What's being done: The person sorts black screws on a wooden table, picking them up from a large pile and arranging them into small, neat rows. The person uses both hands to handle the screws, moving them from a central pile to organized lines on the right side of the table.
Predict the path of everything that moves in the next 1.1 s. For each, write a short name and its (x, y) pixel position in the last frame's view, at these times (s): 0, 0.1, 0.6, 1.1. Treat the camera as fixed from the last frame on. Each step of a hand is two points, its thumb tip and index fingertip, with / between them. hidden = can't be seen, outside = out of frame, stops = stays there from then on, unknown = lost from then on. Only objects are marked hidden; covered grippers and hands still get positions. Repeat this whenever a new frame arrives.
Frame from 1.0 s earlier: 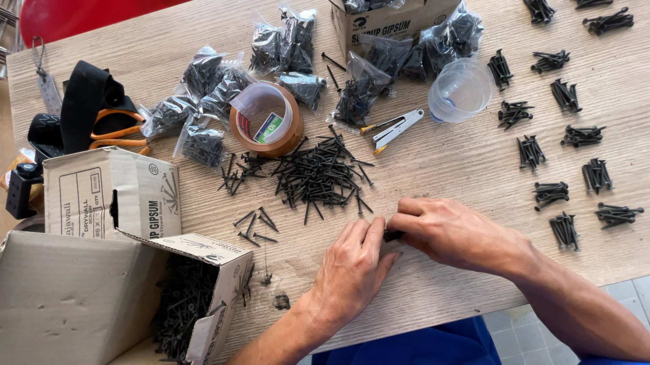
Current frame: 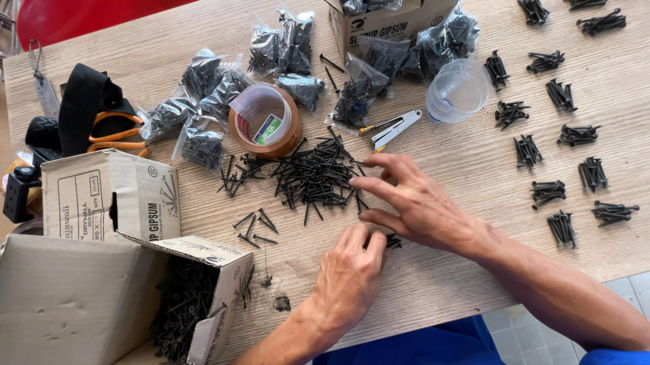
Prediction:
few loose black screws: (360, 177) (360, 180) (381, 184) (382, 185)
right hand: (362, 216)/(354, 183) (359, 209)/(354, 184) (394, 197)/(384, 166) (397, 200)/(387, 182)

